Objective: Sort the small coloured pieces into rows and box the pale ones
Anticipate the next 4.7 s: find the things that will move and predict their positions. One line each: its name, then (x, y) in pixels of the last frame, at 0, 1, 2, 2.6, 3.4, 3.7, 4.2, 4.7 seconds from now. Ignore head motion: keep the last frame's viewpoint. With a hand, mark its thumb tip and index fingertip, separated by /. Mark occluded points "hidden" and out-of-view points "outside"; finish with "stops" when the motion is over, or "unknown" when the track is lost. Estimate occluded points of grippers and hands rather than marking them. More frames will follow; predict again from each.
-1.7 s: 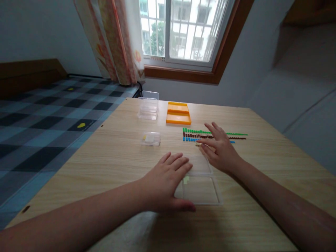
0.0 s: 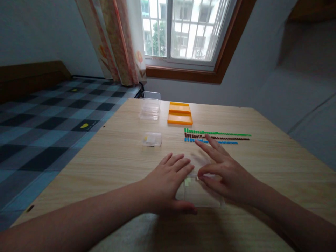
small pale yellow piece: (197, 178) (191, 186) (190, 186) (190, 186) (189, 184) (189, 184) (189, 184) hidden
small pale yellow piece: hidden (200, 147) (200, 147) (200, 147) (202, 148) (201, 148) (203, 154) (197, 187)
right hand: (203, 174)/(200, 177) (201, 190)/(194, 191) (200, 191)/(193, 192) (199, 190)/(193, 192) (204, 147)/(201, 147) (204, 150)/(200, 148) (207, 153)/(204, 155) (202, 186)/(200, 190)

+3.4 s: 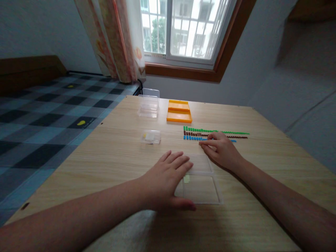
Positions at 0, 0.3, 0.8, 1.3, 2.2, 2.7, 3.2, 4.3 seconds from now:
small pale yellow piece: (201, 146) (200, 146) (202, 152) (196, 185) (194, 184) (196, 181) (192, 180) (192, 180)
right hand: (203, 145)/(200, 145) (202, 148)/(198, 146) (205, 151)/(202, 153) (200, 184)/(198, 187) (200, 183)/(199, 187) (200, 181)/(202, 186) (197, 182)/(200, 187) (198, 182)/(201, 187)

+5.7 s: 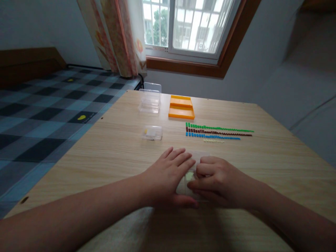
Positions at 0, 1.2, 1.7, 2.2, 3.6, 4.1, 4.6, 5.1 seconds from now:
small pale yellow piece: (205, 141) (205, 141) (205, 141) (204, 142) (208, 149) (194, 182) stops
right hand: (196, 191)/(193, 192) (204, 180)/(201, 182) (220, 135)/(216, 134) (205, 140)/(203, 143) (211, 148)/(209, 151) (200, 183)/(200, 188) (202, 183)/(200, 186) (203, 184)/(201, 188)

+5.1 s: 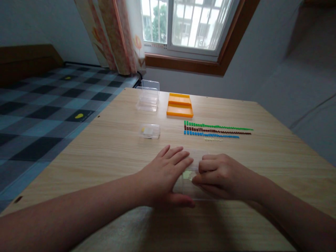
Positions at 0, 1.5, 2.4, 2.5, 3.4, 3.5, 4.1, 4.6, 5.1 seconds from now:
small pale yellow piece: (205, 139) (205, 139) (205, 139) (205, 139) (205, 139) (205, 139) (205, 141) (205, 143) (197, 175)
right hand: (200, 183)/(199, 187) (199, 182)/(198, 186) (199, 183)/(199, 186) (198, 183)/(198, 187) (207, 139)/(204, 137) (207, 139)/(205, 138) (206, 141)/(205, 143) (207, 143)/(205, 146) (204, 174)/(200, 180)

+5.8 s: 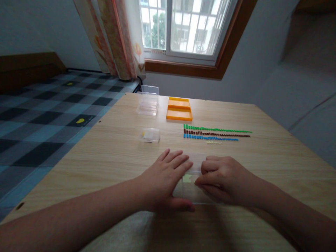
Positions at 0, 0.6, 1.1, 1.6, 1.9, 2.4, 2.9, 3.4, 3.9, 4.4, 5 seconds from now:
right hand: (203, 184)/(199, 188) (200, 181)/(198, 187) (198, 182)/(196, 186) (200, 181)/(199, 188) (200, 181)/(198, 186) (200, 193)/(194, 196) (195, 191)/(193, 193) (200, 188)/(203, 194) (199, 187)/(204, 194) (198, 187)/(203, 193) (223, 136)/(219, 137)

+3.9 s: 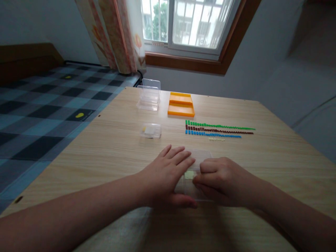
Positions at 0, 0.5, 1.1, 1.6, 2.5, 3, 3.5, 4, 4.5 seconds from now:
small pale yellow piece: hidden hidden (215, 139) (215, 140) (214, 145) (207, 169) (205, 158) (193, 162) (194, 162)
right hand: (200, 183)/(205, 190) (199, 183)/(204, 190) (226, 133)/(221, 133) (217, 140)/(214, 141) (218, 146)/(215, 149) (211, 169)/(208, 173) (209, 158)/(206, 160) (197, 162)/(192, 164) (196, 161)/(194, 164)

